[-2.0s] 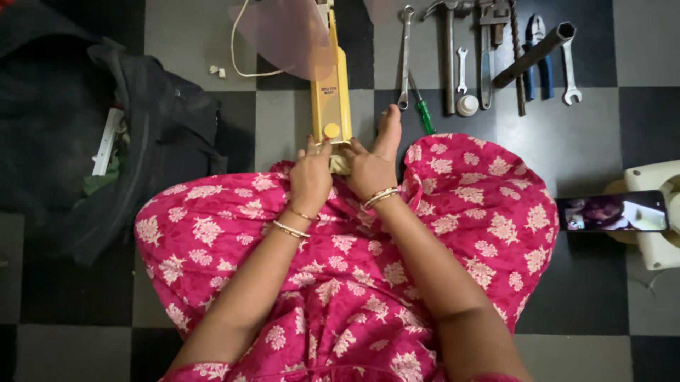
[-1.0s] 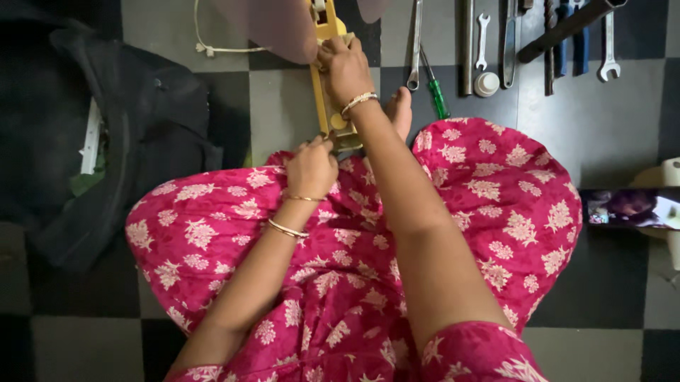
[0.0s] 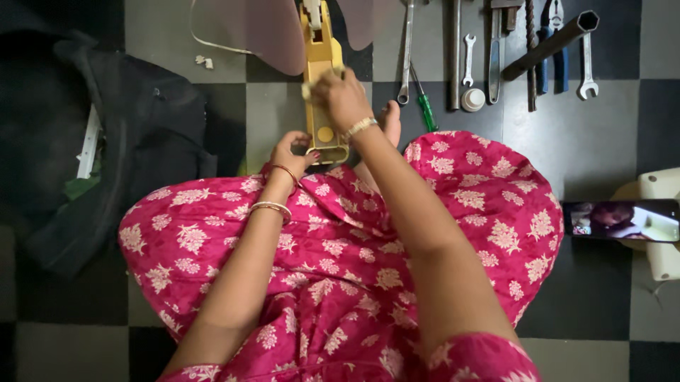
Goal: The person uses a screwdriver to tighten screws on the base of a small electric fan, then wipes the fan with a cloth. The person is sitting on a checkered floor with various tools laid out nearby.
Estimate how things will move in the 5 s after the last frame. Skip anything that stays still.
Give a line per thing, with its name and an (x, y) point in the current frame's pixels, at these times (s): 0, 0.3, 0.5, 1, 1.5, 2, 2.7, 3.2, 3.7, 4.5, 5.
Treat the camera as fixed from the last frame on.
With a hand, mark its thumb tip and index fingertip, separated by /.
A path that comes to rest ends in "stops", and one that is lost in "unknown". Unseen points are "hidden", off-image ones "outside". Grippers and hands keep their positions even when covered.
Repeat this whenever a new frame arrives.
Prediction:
yellowish wiping cloth: (321, 85) (372, 100) (403, 118) (413, 144) stops
left hand: (318, 153)/(308, 139) (319, 150)/(310, 138) (318, 149)/(311, 140) (319, 153)/(313, 142) (333, 136)/(314, 128) (324, 139)/(320, 123) (327, 141)/(315, 129) (317, 140)/(321, 125) (317, 143)/(316, 121) (314, 139)/(329, 128) (311, 166)/(305, 146)
right hand: (320, 98)/(312, 92) (375, 115)/(382, 94) (397, 124)/(420, 110) (326, 155)/(340, 148) (342, 153)/(338, 143) (342, 156)/(339, 149) (336, 139)/(382, 105) (332, 151)/(369, 106) (329, 164)/(341, 142) (333, 161)/(344, 126) (330, 159)/(341, 134)

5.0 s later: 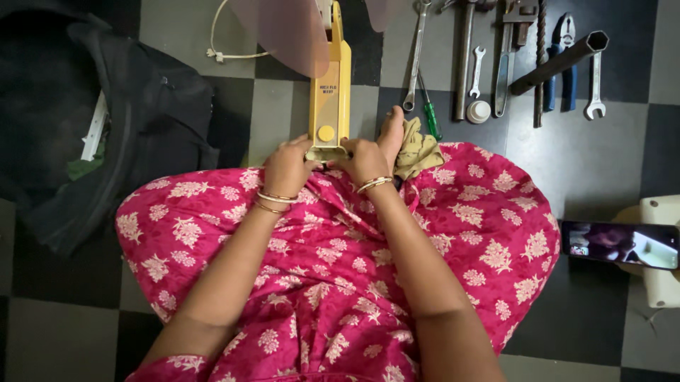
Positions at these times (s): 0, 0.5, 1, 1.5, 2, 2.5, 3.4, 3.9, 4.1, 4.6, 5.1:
yellowish wiping cloth: (418, 150) (418, 150) (418, 150) (418, 150) (418, 150) (418, 150) (418, 150) (418, 150) (418, 150) (418, 150) (412, 136)
right hand: (337, 158)/(349, 133) (342, 136)/(321, 108) (338, 137)/(328, 104) (341, 140)/(333, 107) (339, 137)/(331, 101) (344, 135)/(331, 99) (340, 129)/(324, 109) (331, 126)/(334, 119) (347, 135)/(333, 115) (339, 136)/(338, 129) (411, 127)/(423, 107)

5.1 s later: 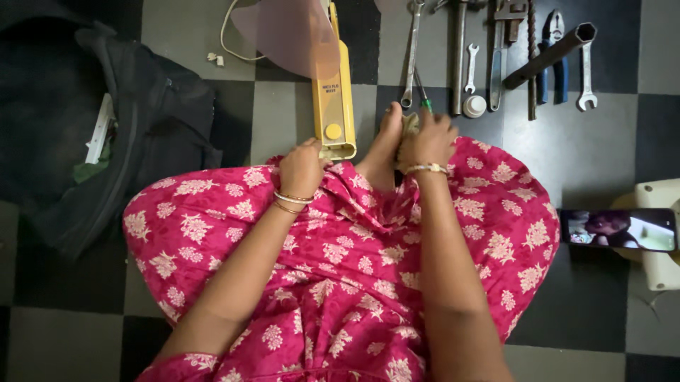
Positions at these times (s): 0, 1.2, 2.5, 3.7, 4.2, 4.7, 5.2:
yellowish wiping cloth: (411, 136) (339, 72) (362, 117) (355, 135) (312, 96) (302, 79) (340, 131)
left hand: (329, 160)/(320, 151) (318, 154)/(319, 155) (321, 149)/(323, 151) (320, 151)/(321, 149) (323, 158)/(323, 165) (333, 157)/(329, 165) (327, 154)/(322, 135)
right hand: (409, 128)/(421, 108) (327, 96)/(324, 84) (362, 119)/(367, 111) (351, 141)/(357, 140) (315, 113)/(304, 97) (297, 92)/(304, 74) (348, 120)/(351, 109)

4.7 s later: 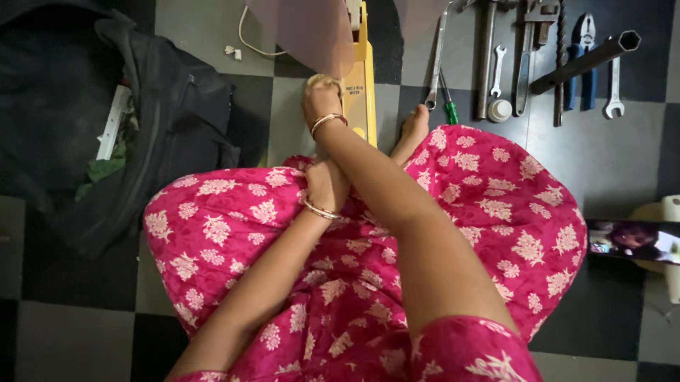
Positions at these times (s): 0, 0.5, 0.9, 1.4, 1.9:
yellowish wiping cloth: (321, 83) (360, 137) (361, 140) (367, 136) (371, 143)
left hand: (348, 163)/(344, 171) (345, 161)/(341, 141) (337, 164)/(344, 154) (338, 160)/(354, 134) (343, 163)/(343, 126)
right hand: (314, 95)/(322, 78) (368, 127)/(372, 116) (363, 159)/(349, 143) (360, 156)/(350, 138) (361, 165)/(358, 158)

